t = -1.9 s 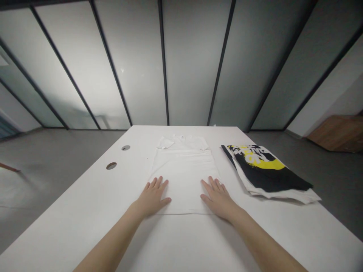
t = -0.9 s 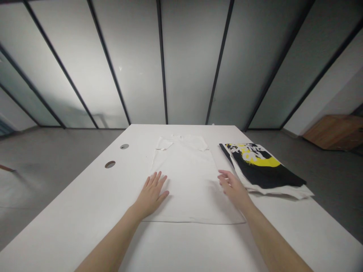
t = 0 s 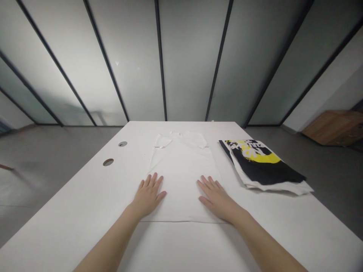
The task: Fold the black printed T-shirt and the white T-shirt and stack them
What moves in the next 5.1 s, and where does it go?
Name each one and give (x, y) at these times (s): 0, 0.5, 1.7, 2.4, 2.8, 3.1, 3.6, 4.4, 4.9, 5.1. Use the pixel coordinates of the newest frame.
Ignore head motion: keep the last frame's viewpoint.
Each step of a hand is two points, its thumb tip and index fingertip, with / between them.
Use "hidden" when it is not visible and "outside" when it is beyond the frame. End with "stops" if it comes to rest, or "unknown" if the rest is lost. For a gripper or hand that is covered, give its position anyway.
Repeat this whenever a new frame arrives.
white T-shirt: (182, 176) (181, 179) (176, 196) (172, 191) (173, 191) (172, 191) (172, 191) (168, 193) (165, 194) (165, 195)
right hand: (201, 197)/(197, 183) (200, 202)/(194, 196) (205, 218)/(203, 214) (214, 196)/(216, 192) (213, 200)/(217, 203) (212, 208)/(213, 200) (210, 226)/(193, 206) (193, 256)/(177, 234) (184, 270)/(176, 257) outside/(174, 265)

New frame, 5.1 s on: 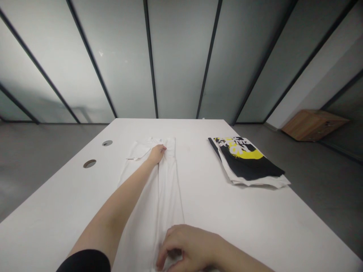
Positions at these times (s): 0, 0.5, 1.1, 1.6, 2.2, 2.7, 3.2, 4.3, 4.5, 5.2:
white T-shirt: (152, 196) (152, 197) (151, 196) (151, 198) (150, 200) (151, 197) (151, 193) (157, 186) (158, 185) (157, 190)
left hand: (164, 152)/(167, 150) (163, 154)/(165, 150) (163, 155)/(162, 148) (158, 173)/(159, 165) (164, 184)/(165, 179) (164, 191)/(163, 177) (180, 207)/(173, 186) (170, 207)/(172, 199) (161, 192)/(162, 186) (165, 199)/(162, 182)
right hand: outside/(158, 271) (162, 249)/(155, 245) (157, 259)/(151, 248) (162, 238)/(166, 233) outside/(158, 249) (169, 204)/(163, 206) (163, 162)/(163, 153) (172, 192)/(169, 179) (167, 226)/(162, 200) (168, 179)/(168, 168)

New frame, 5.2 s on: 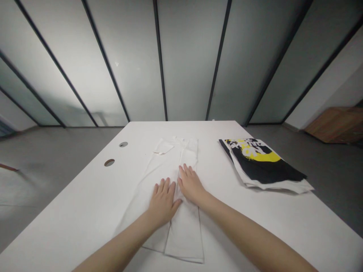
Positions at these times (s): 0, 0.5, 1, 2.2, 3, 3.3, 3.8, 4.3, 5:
white T-shirt: (169, 189) (174, 172) (175, 156) (174, 173) (172, 178) (171, 178) (170, 182) (169, 184) (168, 190)
left hand: (177, 198)/(173, 182) (182, 174)/(176, 162) (180, 156)/(176, 149) (186, 210)/(183, 187) (194, 220)/(186, 220) (194, 211)/(195, 198) (197, 228)/(197, 200) (198, 246)/(193, 213) (202, 179)/(195, 168)
right hand: (179, 179)/(179, 168) (179, 160)/(181, 152) (182, 152)/(179, 147) (187, 201)/(187, 180) (191, 190)/(184, 187) (191, 182)/(184, 175) (182, 164)/(184, 155) (188, 165)/(186, 162) (207, 158)/(200, 160)

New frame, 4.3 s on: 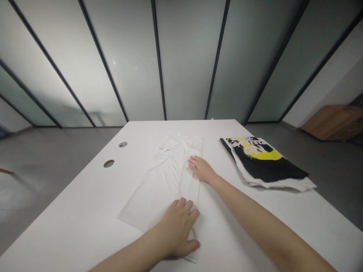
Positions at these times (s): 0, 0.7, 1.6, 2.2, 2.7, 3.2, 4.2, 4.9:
white T-shirt: (171, 184) (170, 190) (163, 197) (162, 196) (161, 196) (161, 197) (181, 186) (182, 187)
left hand: (204, 248)/(197, 214) (204, 178)/(197, 168) (206, 208)/(197, 186) (205, 208)/(197, 185) (207, 208)/(198, 187) (205, 206)/(194, 191) (167, 183)/(164, 171) (168, 181)/(166, 170)
right hand: (190, 165)/(187, 162) (209, 158)/(202, 160) (195, 155)/(198, 148) (203, 151)/(200, 147) (197, 154)/(199, 147) (198, 159)/(198, 153) (187, 159)/(189, 150) (182, 183)/(190, 170)

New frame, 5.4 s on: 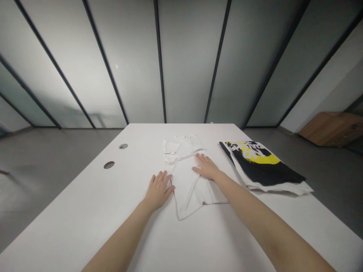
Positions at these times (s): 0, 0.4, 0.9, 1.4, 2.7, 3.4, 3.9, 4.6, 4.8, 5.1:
white T-shirt: (188, 172) (185, 165) (183, 163) (189, 170) (199, 177) (197, 191) (194, 190) (180, 183) stops
left hand: (172, 186)/(171, 177) (171, 186)/(171, 178) (172, 182)/(171, 172) (180, 201)/(182, 192) (178, 189)/(180, 180) (160, 167)/(159, 163) (157, 160)/(157, 155) (134, 169)/(131, 163) (135, 168)/(132, 163) (138, 167)/(138, 160)
right hand: (193, 168)/(195, 156) (190, 159)/(192, 150) unknown

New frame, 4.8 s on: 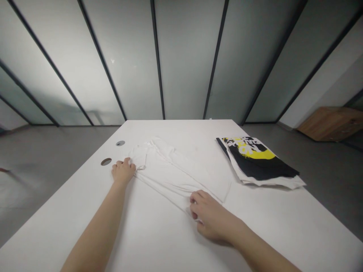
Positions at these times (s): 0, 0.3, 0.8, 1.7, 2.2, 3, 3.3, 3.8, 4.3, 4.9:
white T-shirt: (176, 178) (176, 178) (176, 182) (171, 184) (171, 191) (176, 188) (177, 189) (177, 189) (176, 188) (176, 185)
left hand: (131, 165)/(129, 159) (134, 163)/(135, 157) (134, 162)/(134, 158) (124, 162)/(125, 163) unknown
right hand: (201, 225)/(196, 222) (197, 230)/(193, 224) (203, 241)/(183, 228) (198, 251)/(187, 248) (215, 243)/(204, 246) (218, 219)/(208, 208) (220, 215)/(215, 210) (220, 212)/(219, 209) (229, 216)/(221, 209) (217, 198)/(218, 199)

